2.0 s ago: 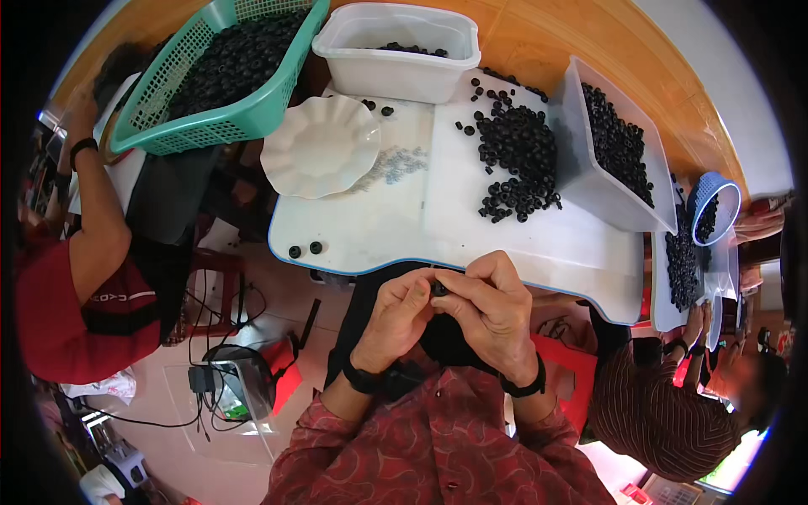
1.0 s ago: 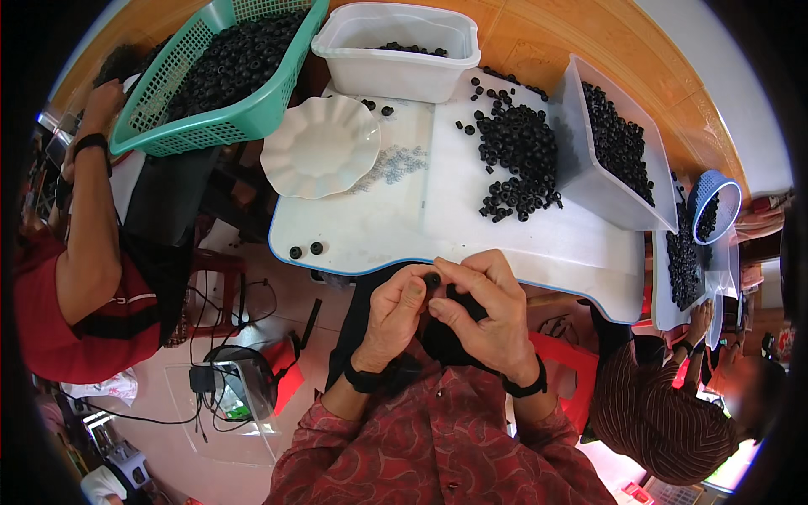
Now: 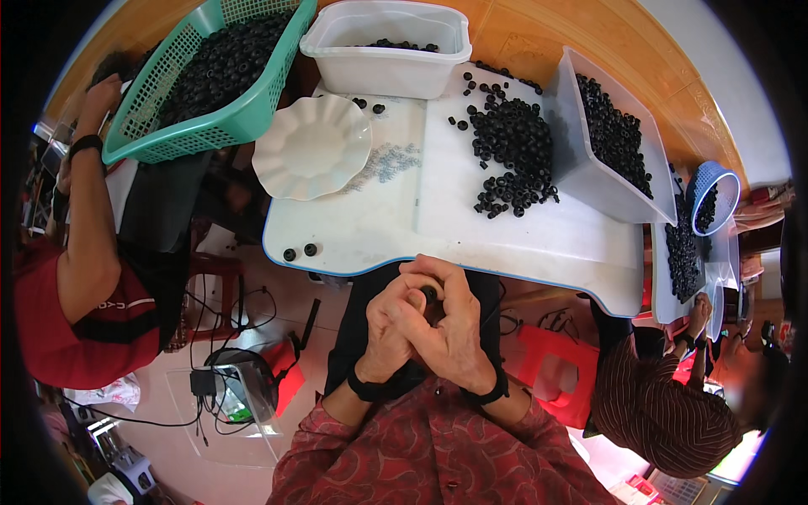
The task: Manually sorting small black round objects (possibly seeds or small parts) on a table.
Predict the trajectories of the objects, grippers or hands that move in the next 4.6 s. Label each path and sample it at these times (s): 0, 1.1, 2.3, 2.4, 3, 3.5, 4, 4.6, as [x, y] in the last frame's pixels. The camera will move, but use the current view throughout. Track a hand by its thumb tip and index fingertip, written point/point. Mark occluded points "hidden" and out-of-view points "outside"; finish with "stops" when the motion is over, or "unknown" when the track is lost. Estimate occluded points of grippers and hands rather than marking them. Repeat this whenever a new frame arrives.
small black round plastic part: [429, 294] [422, 281] [416, 255] [415, 250] [406, 243] stops
left hand: [420, 299]/[432, 295] [394, 277]/[432, 274] [403, 264]/[410, 252] [403, 263]/[410, 250] [401, 251]/[400, 237] [401, 244]/[402, 233] [404, 244]/[405, 230] [403, 249]/[401, 224]
right hand: [395, 306]/[420, 267] [424, 294]/[426, 258] [419, 259]/[413, 237] [421, 255]/[415, 234] [417, 244]/[410, 230] [419, 240]/[412, 226] stops

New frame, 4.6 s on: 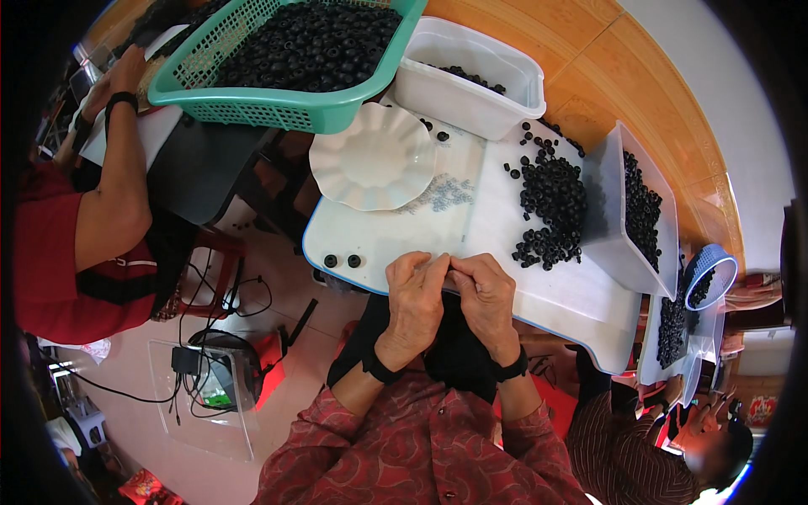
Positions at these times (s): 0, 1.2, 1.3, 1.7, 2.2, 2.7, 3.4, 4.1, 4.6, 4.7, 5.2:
small black round plastic part: [449, 270] [450, 268] [453, 268] [454, 275] [456, 277] [458, 279] [456, 284] [462, 285] [468, 291] stops
left hand: [441, 279]/[447, 256] [441, 275]/[447, 259] [442, 276]/[446, 261] [441, 282]/[442, 274] [441, 288]/[442, 276] [442, 289]/[446, 276] [444, 295]/[442, 282] [447, 298]/[448, 284] [453, 306]/[456, 290] stops
right hand: [457, 271]/[455, 259] [458, 271]/[457, 256] [459, 272]/[458, 257] [461, 279]/[458, 263] [464, 281]/[460, 264] [464, 285]/[461, 266] [464, 288]/[461, 270] [471, 289]/[464, 275] [480, 293]/[470, 283] stops

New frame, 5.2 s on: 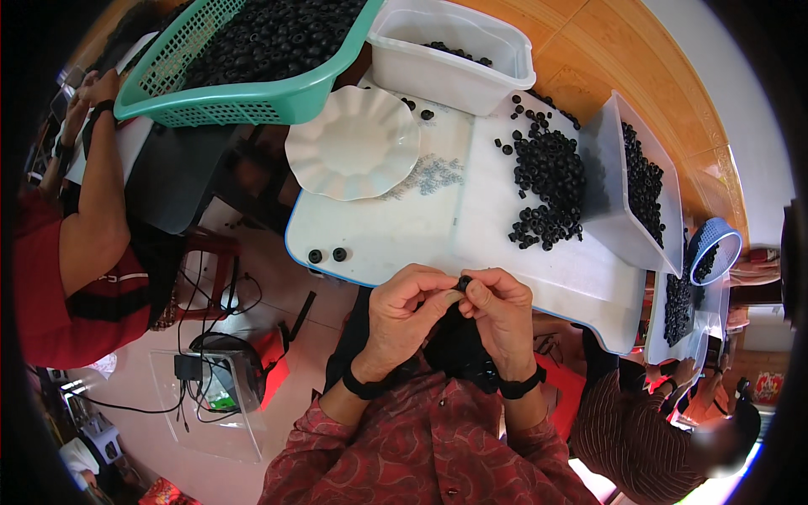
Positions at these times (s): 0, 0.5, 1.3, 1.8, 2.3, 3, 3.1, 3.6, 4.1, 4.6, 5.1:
small black round plastic part: [463, 284] [461, 306] [445, 275] [447, 269] [462, 297] [462, 309] [461, 310] [461, 311] [458, 301] [456, 294] [457, 293]
left hand: [449, 298]/[452, 282] [445, 308]/[450, 297] [435, 281]/[440, 259] [441, 277]/[441, 262] [451, 297]/[460, 286] [456, 303]/[463, 295] [457, 303]/[463, 292] [456, 304]/[465, 294] [451, 295]/[448, 284] [451, 284]/[450, 278] [452, 284]/[451, 281]
right hand: [473, 286]/[467, 274] [466, 309]/[463, 293] [450, 279]/[450, 270] [456, 274]/[452, 258] [467, 303]/[465, 285] [464, 320]/[466, 305] [463, 320]/[465, 306] [464, 321]/[466, 307] [463, 309]/[462, 299] [458, 303]/[458, 291] [459, 303]/[458, 293]

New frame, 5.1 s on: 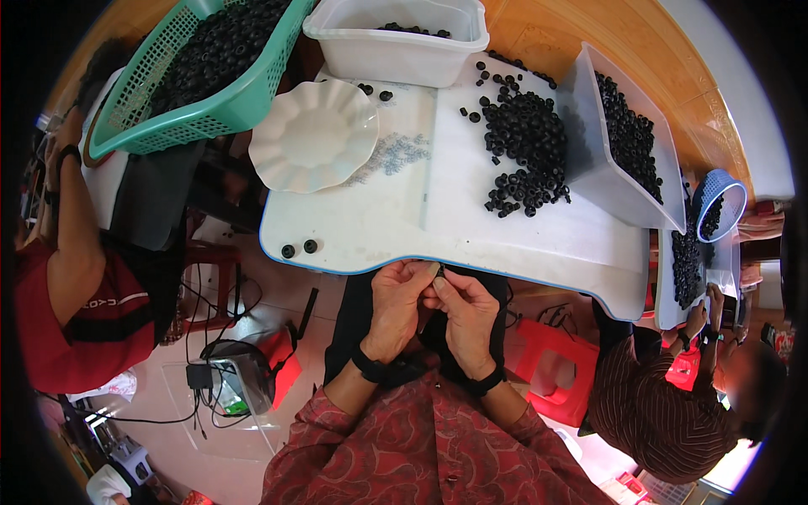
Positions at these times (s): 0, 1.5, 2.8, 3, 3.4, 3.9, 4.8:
small black round plastic part: [439, 271] [440, 280] [413, 266] stops
left hand: [432, 263]/[432, 260] [431, 274]/[428, 261] [399, 264]/[400, 257] [399, 263]/[399, 254] [404, 265]/[403, 257] [403, 269]/[417, 264] [403, 262]/[417, 265]
right hand: [443, 282]/[442, 271] [441, 291]/[444, 279] [419, 275]/[417, 264] stops

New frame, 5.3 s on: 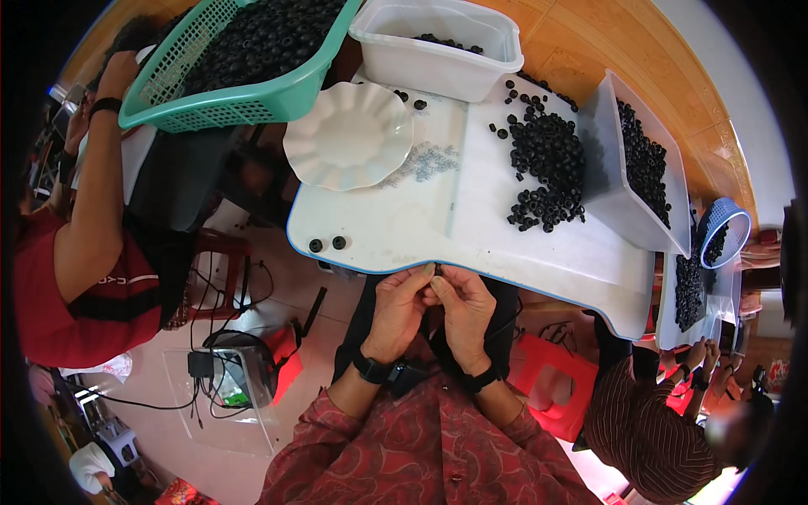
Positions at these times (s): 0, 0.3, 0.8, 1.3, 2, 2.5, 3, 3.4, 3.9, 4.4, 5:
small black round plastic part: [437, 270] [437, 279] [459, 285] [473, 290] [472, 295] [467, 297] [466, 298] [464, 292] stops
left hand: [428, 266]/[433, 267] [426, 270]/[435, 269] [445, 283]/[456, 277] [456, 285]/[471, 284] [458, 290]/[473, 289] [453, 286]/[468, 289] [451, 284]/[462, 287] [446, 282]/[460, 285] [451, 286]/[470, 278] stops
right hand: [438, 279]/[440, 269] [433, 288]/[439, 274] [455, 297]/[467, 270] [463, 308]/[476, 274] [462, 314]/[474, 278] [458, 312]/[467, 276] [476, 294]/[474, 279] [483, 288]/[480, 279] [488, 288]/[483, 274] [488, 288]/[490, 265] [488, 288]/[484, 271]

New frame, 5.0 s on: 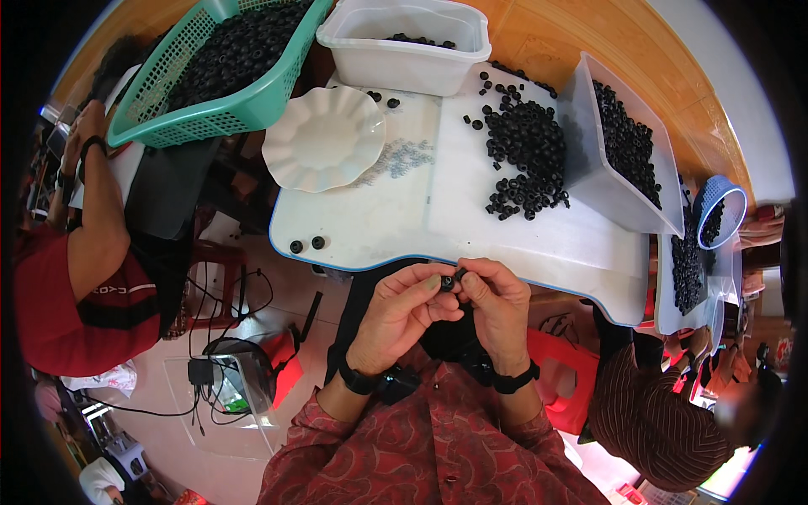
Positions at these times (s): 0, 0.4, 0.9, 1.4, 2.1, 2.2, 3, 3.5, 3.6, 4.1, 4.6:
right hand: [467, 278]/[463, 261] [466, 279]/[466, 261] [464, 280]/[465, 263] [462, 280]/[464, 264] [459, 282]/[461, 268] [458, 283]/[461, 268] [456, 285]/[455, 273] [449, 294]/[454, 268] stops

